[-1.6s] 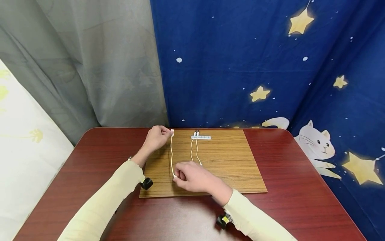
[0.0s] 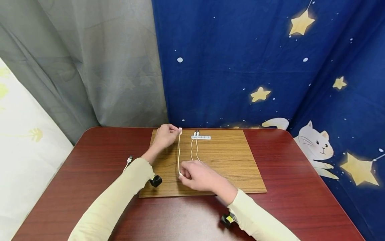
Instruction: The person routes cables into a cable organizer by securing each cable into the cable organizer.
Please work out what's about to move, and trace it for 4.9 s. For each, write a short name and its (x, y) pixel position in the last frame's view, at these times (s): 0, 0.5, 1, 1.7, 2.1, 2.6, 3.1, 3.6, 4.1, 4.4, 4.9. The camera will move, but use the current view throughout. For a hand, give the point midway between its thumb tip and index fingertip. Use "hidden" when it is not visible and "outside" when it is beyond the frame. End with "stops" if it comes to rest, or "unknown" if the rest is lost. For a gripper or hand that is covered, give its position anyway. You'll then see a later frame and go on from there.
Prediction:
white USB cable: (179, 153) (181, 152) (183, 152) (185, 151) (185, 152) (188, 150) (189, 149) (192, 149) (194, 149) stops
left hand: (175, 131) (177, 131) (180, 131) (181, 131) (181, 131) (184, 129) (185, 128) (188, 127) (191, 127) (192, 128) (194, 129)
right hand: (178, 178) (179, 177) (182, 177) (184, 176) (186, 176) (188, 175) (189, 175) (192, 174) stops

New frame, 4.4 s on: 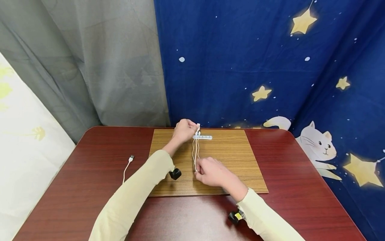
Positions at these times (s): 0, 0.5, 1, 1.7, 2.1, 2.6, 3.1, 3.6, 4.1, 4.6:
right hand: (195, 174) (196, 174) (197, 174) (197, 172) (199, 170) (200, 170) stops

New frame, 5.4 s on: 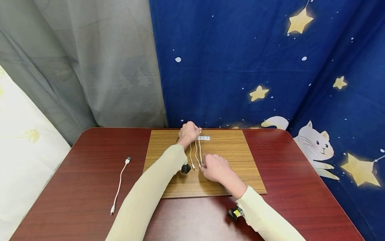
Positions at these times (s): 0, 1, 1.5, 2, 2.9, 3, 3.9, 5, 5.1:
left hand: (196, 130) (196, 132) (197, 132) (197, 133) (195, 129) (194, 129) (182, 133) (155, 140) (153, 140)
right hand: (201, 168) (205, 168) (205, 169) (204, 171) (200, 168) (200, 167) (191, 166) (181, 171) (180, 171)

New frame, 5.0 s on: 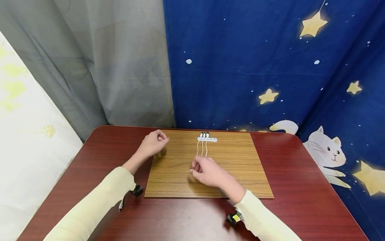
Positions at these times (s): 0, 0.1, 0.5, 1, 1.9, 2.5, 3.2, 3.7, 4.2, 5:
white USB cable: (122, 203) (122, 203) (122, 203) (122, 203) (122, 203) (127, 182) (128, 180) (125, 180) (125, 180) (129, 175)
left hand: (163, 139) (161, 140) (153, 139) (144, 144) (129, 156) (131, 159) (133, 160) (132, 161) (132, 160) (132, 155)
right hand: (188, 171) (187, 172) (183, 173) (171, 179) (141, 195) (121, 205) (115, 208) (121, 208) (122, 206) (127, 199)

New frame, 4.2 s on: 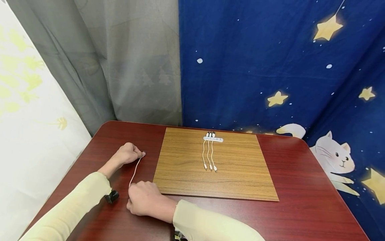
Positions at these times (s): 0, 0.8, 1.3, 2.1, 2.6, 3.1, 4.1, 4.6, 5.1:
white USB cable: (133, 176) (137, 171) (142, 166) (149, 160) (153, 158) (155, 159) (162, 156) (166, 156) (170, 155)
left hand: (139, 157) (139, 151) (141, 146) (146, 139) (149, 137) (149, 137) (157, 133) (161, 132) (166, 133)
right hand: (129, 201) (134, 195) (138, 191) (148, 188) (153, 186) (155, 186) (164, 183) (167, 183) (171, 183)

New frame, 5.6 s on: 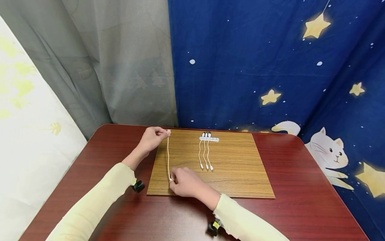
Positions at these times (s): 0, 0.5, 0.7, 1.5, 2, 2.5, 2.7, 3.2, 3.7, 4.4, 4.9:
white USB cable: (168, 156) (174, 155) (177, 155) (185, 154) (189, 153) (191, 153) (192, 152) (194, 152) (197, 151) (200, 152) (202, 152)
left hand: (165, 134) (171, 134) (175, 133) (183, 133) (187, 132) (189, 132) (190, 131) (192, 131) (195, 130) (199, 130) (200, 130)
right hand: (170, 184) (176, 183) (178, 182) (186, 182) (189, 180) (190, 180) (190, 179) (193, 178) (196, 178) (200, 177) (201, 177)

